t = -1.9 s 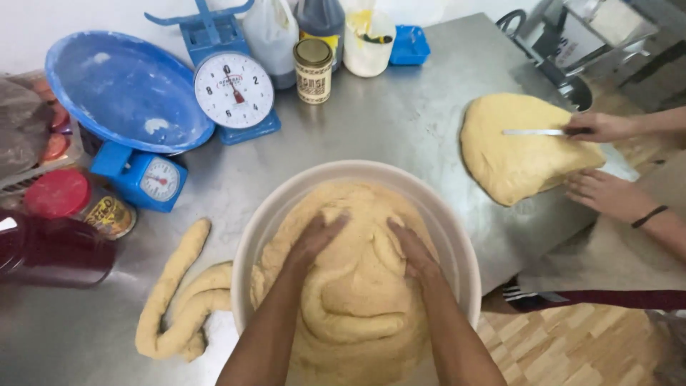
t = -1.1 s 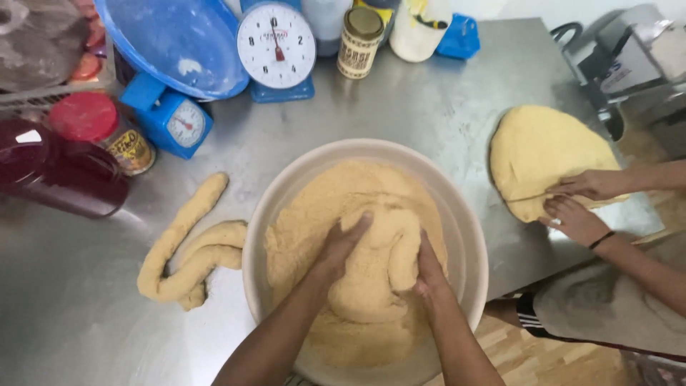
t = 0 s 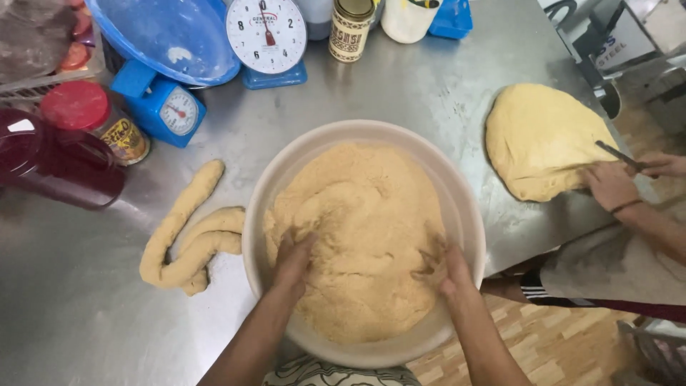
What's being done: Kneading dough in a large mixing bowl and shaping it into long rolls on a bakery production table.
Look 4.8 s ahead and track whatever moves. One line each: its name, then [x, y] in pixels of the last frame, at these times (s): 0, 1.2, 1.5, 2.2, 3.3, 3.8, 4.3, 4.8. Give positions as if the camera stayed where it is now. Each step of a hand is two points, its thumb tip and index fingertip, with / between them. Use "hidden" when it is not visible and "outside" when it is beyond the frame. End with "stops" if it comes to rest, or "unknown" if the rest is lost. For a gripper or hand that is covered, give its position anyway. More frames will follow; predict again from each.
long dough rope: [359, 241] [366, 210] [355, 217] [364, 225] [193, 216] [188, 231] stops
left hand: [319, 232]/[298, 225] [372, 209]/[360, 199] [339, 214]/[333, 214] [355, 230]/[346, 211] [150, 251]/[143, 243] [217, 279]/[210, 260] [347, 263]/[350, 242] [335, 270]/[335, 242]
right hand: [441, 232]/[430, 233] [380, 229]/[387, 209] [389, 245]/[398, 230] [379, 250]/[382, 228] [229, 243]/[245, 211] [374, 261]/[371, 243] [374, 300]/[374, 272] [373, 301]/[379, 295]

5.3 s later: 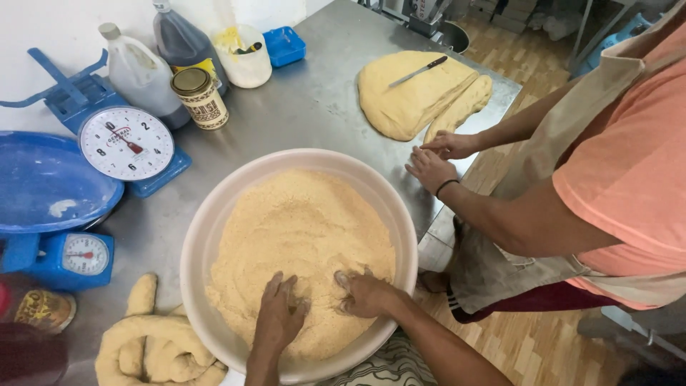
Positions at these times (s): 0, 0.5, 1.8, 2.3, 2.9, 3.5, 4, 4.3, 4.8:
right hand: [341, 307]/[347, 292] [343, 308]/[350, 296] [345, 306]/[342, 287] [340, 309]/[337, 281] [342, 308]/[340, 282] [342, 307]/[341, 283] [342, 307]/[338, 275] [344, 307]/[338, 278] [346, 305]/[338, 281]

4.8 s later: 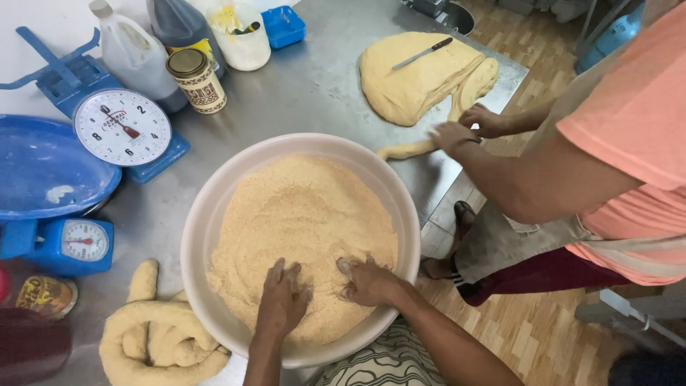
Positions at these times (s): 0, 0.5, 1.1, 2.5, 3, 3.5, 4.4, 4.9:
left hand: [309, 289]/[298, 266] [309, 289]/[298, 266] [310, 289]/[298, 266] [310, 290]/[299, 267] [310, 289]/[298, 266] [310, 290]/[298, 266] [317, 268]/[300, 247] [329, 269]/[314, 248]

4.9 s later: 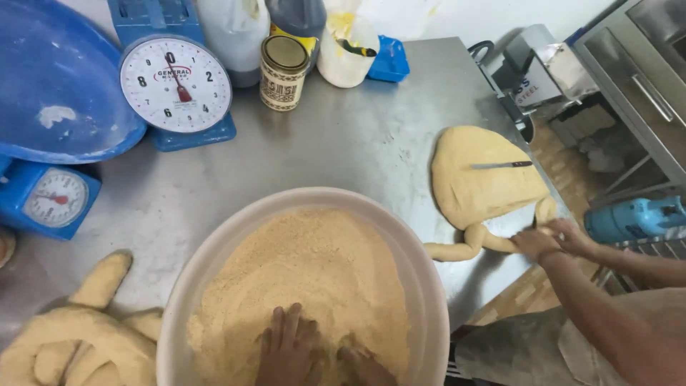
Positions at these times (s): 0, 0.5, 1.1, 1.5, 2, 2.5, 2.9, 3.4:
large pale plastic bowl of crumbs: [303, 316] [307, 231] [306, 191] [302, 181] [307, 192] [307, 211] stops
left hand: [322, 358]/[315, 323] [307, 261]/[307, 245] [310, 226]/[312, 198] [297, 275]/[291, 259] [303, 289]/[299, 267] [271, 187]/[280, 187] [202, 160]/[210, 164] [269, 156]/[287, 150]

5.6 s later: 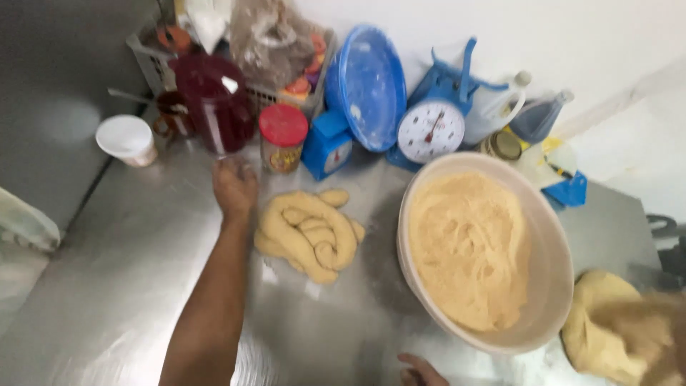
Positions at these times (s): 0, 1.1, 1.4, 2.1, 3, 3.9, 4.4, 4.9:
long dough rope: outside outside outside [456, 242] [468, 261] [487, 252] [483, 242] [468, 238]
left hand: [246, 169]/[243, 159] [435, 242]/[418, 225] [429, 231]/[423, 242] [406, 234]/[402, 244] [473, 234]/[427, 233] unknown
right hand: [406, 377]/[399, 358] [524, 302]/[521, 291] [549, 250]/[537, 246] [525, 240]/[517, 232] [507, 240]/[499, 249] [492, 256]/[474, 265] [522, 253]/[508, 254] [492, 250]/[498, 236]

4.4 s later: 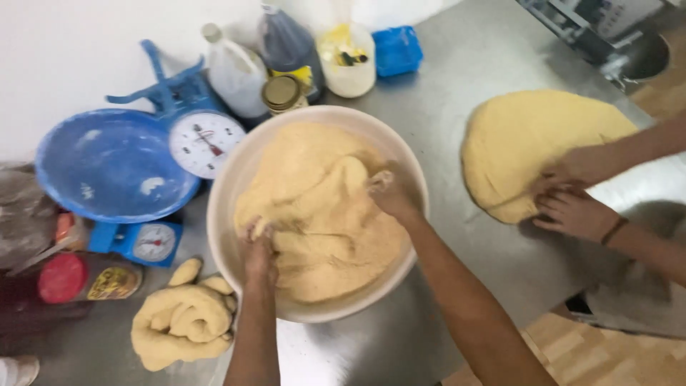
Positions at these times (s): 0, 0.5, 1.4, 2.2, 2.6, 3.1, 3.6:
long dough rope: [319, 204] [306, 211] [299, 168] [109, 296] [76, 316] [146, 340] [146, 340]
left hand: [272, 224]/[254, 220] [275, 217]/[272, 213] [297, 158]/[276, 140] [67, 256]/[48, 232] [48, 311]/[34, 297] outside [197, 284]/[220, 258]
right hand: [366, 177]/[368, 180] [349, 191]/[353, 170] [286, 171]/[311, 153] outside/[36, 276] [6, 365]/[24, 334] [275, 385]/outside [251, 317]/[254, 284]

